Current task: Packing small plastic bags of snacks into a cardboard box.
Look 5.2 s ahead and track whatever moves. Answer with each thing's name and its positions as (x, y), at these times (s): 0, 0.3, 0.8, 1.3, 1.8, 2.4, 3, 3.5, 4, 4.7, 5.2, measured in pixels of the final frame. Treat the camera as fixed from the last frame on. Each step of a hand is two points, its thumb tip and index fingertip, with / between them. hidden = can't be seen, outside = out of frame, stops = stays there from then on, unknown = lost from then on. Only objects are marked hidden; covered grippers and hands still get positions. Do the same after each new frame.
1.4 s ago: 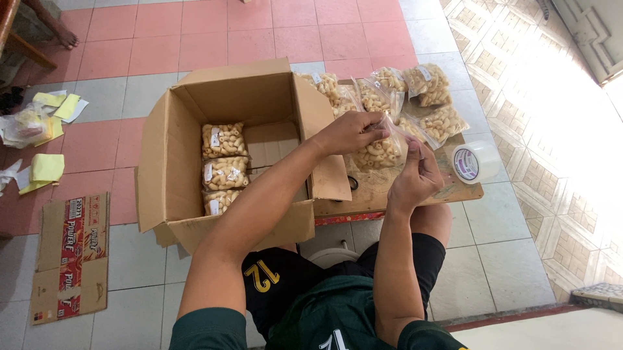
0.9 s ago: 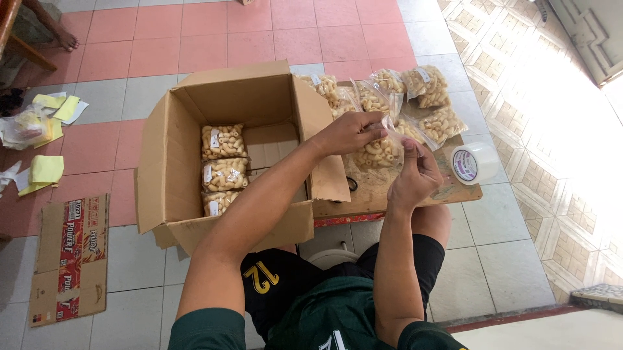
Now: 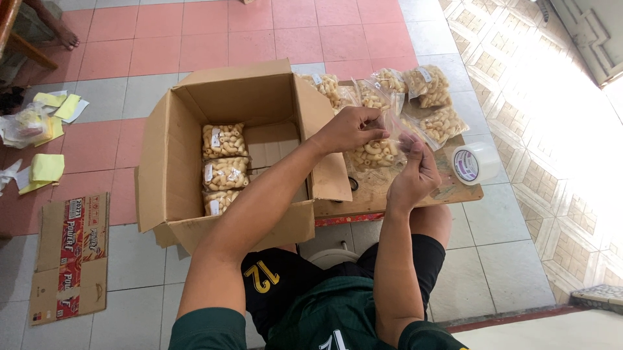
clear plastic bag of puffed snacks: (377, 150) (380, 145) (376, 148) (376, 148) (384, 151) (383, 149) (368, 145) (372, 140) (389, 132) (401, 130) (400, 131)
left hand: (388, 134)/(380, 132) (390, 129)/(391, 126) (388, 125)/(391, 133) (387, 126)/(385, 128) (392, 131)/(393, 126) (389, 138)/(396, 129) (372, 116)/(372, 119) (371, 109)/(391, 104) (376, 108)/(386, 105) (386, 135)/(394, 102) (384, 139)/(393, 104)
right hand: (420, 143)/(415, 136) (417, 143)/(410, 136) (402, 142)/(408, 138) (399, 141)/(403, 138) (417, 143)/(421, 139) (409, 147)/(413, 143) (352, 162)/(379, 127) (360, 157)/(385, 124) (392, 152)/(413, 122) (419, 150)/(421, 131) (408, 147)/(436, 127)

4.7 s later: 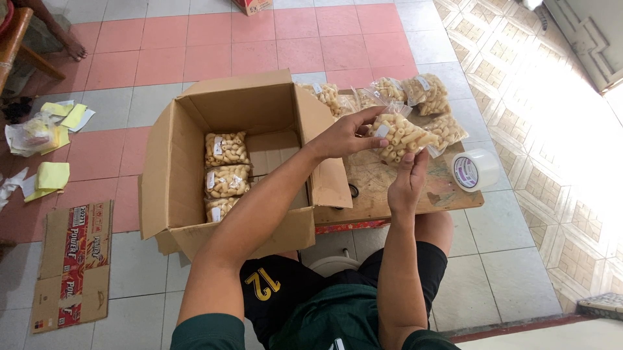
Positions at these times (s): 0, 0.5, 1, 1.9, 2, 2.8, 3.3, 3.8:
clear plastic bag of puffed snacks: (400, 137) (399, 138) (399, 137) (401, 145) (402, 139) (255, 139) (249, 150) (259, 150)
left hand: (385, 142)/(393, 110) (383, 146)/(392, 111) (383, 144)/(392, 113) (385, 147)/(388, 120) (383, 147)/(386, 119) (221, 154)/(225, 147) (234, 172)/(232, 151) (226, 170)/(229, 152)
right hand: (419, 156)/(420, 137) (407, 154)/(434, 134) (396, 153)/(421, 135) (400, 147)/(422, 135) (397, 140)/(422, 127) (237, 129)/(251, 115) (233, 134)/(268, 121) (261, 144)/(271, 144)

